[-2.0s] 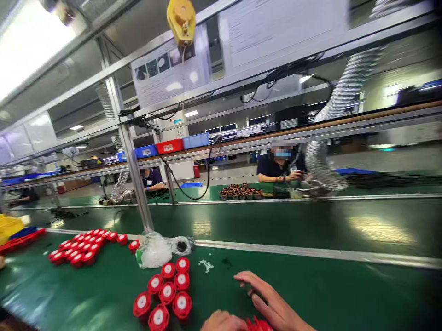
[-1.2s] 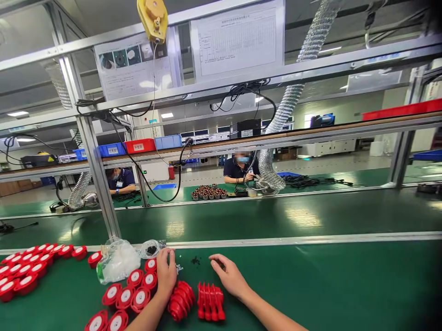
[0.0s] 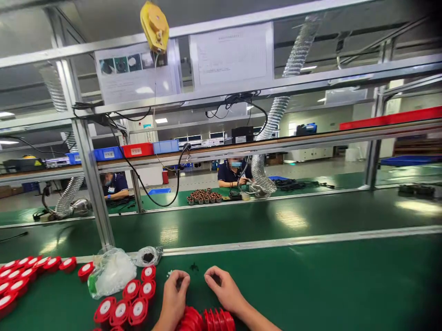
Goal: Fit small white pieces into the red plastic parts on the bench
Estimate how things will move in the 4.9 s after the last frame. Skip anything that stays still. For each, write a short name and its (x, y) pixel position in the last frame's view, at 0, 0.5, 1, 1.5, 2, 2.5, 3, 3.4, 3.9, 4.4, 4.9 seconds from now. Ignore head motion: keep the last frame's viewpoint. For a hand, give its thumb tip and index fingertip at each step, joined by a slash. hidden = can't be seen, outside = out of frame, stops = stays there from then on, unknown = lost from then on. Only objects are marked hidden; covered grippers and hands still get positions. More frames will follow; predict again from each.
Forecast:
stack of red plastic parts: (190, 321) (190, 321) (190, 321) (190, 321) (190, 321) (195, 317) (191, 294) (190, 279) (193, 282) (193, 283) (191, 277)
left hand: (191, 273)/(189, 280) (200, 278)/(199, 290) (202, 277)/(199, 290) (200, 277)/(197, 291) (201, 282)/(200, 298) outside/(204, 320) (198, 322)/(198, 285) (202, 298)/(196, 273) (202, 302)/(199, 276) (201, 303)/(200, 279) (202, 293)/(194, 272)
right hand: (204, 275)/(206, 282) (202, 278)/(203, 284) (202, 279)/(199, 284) (201, 285)/(195, 288) (204, 287)/(202, 295) (210, 281)/(204, 276) (201, 280)/(201, 285) (206, 283)/(204, 286) (207, 283)/(205, 290) (207, 285)/(204, 292) (209, 286)/(200, 277)

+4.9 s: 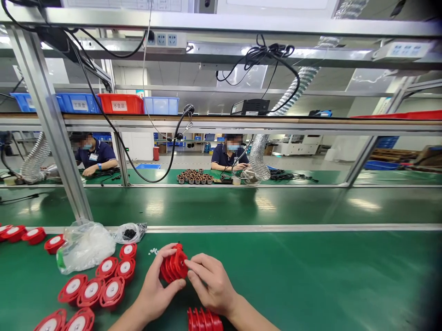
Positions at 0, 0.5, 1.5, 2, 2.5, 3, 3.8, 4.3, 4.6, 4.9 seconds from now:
stack of red plastic parts: (174, 266) (174, 269) (184, 299) (181, 302) (181, 302) (181, 302) (181, 302) (183, 296) (175, 270) (175, 269)
round red plastic part: hidden hidden (210, 250) (223, 248) stops
left hand: (183, 279)/(177, 255) (181, 279)/(179, 258) (194, 317)/(196, 281) (148, 267)/(156, 262) (171, 259)/(168, 270) (182, 265)/(179, 276) (181, 263)/(175, 276) outside/(191, 288) (185, 293)/(180, 258) (186, 292)/(179, 257)
right hand: (192, 272)/(184, 263) (190, 281)/(181, 277) (208, 251)/(207, 238) (188, 261)/(182, 251) (191, 260)/(190, 265) (183, 266)/(181, 271) (182, 270)/(174, 268) (196, 253)/(194, 257) (188, 269)/(184, 271) (187, 272)/(182, 273)

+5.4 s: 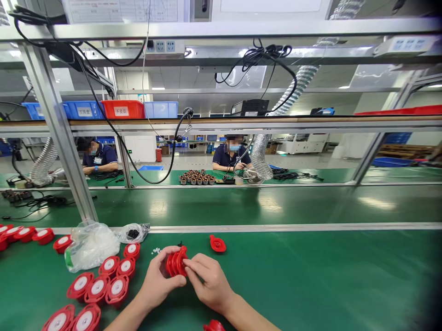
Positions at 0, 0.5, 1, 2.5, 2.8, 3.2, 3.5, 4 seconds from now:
stack of red plastic parts: (176, 263) (174, 266) (177, 273) (188, 303) stops
round red plastic part: hidden hidden (189, 264) (218, 245) stops
left hand: (186, 280)/(179, 251) (187, 284)/(178, 255) (190, 293)/(186, 262) (155, 258)/(160, 262) (156, 256)/(159, 264) (163, 261)/(162, 267) (184, 262)/(180, 272) (186, 264)/(181, 274)
right hand: (190, 269)/(181, 264) (190, 273)/(188, 288) (186, 273)/(181, 259) (194, 259)/(192, 255) (199, 262)/(196, 267) (192, 268)/(191, 272) (188, 262)/(188, 267) (186, 262)/(184, 268)

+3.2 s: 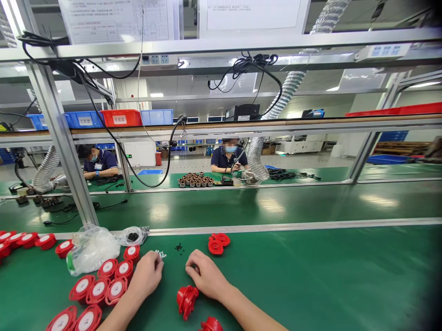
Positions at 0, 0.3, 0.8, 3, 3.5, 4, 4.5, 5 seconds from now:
stack of red plastic parts: (186, 301) (186, 301) (186, 301) (186, 301) hidden hidden hidden (178, 266)
left hand: (162, 262)/(162, 268) (183, 263)/(179, 273) stops
right hand: (191, 269)/(189, 272) (186, 263)/(186, 267) (184, 263)/(183, 269) (177, 269)/(173, 271) unknown

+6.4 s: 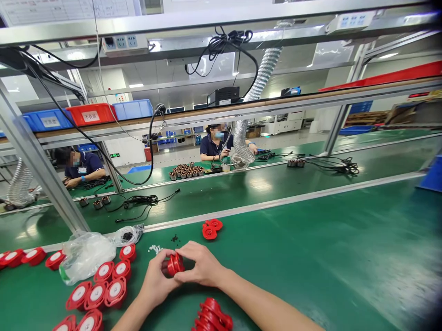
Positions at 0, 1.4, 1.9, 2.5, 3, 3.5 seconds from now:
stack of red plastic parts: (172, 265) (176, 285) stops
round red plastic part: (179, 263) (212, 233) stops
left hand: (184, 278)/(178, 259) (141, 259)/(148, 255) (145, 253)/(149, 256) (177, 253)/(174, 263) (178, 256)/(175, 265) (178, 258)/(174, 267)
right hand: (175, 280)/(176, 263) (183, 251)/(178, 239) (189, 248)/(187, 249) (182, 254)/(182, 258) (179, 256)/(179, 260) (179, 257)/(178, 262)

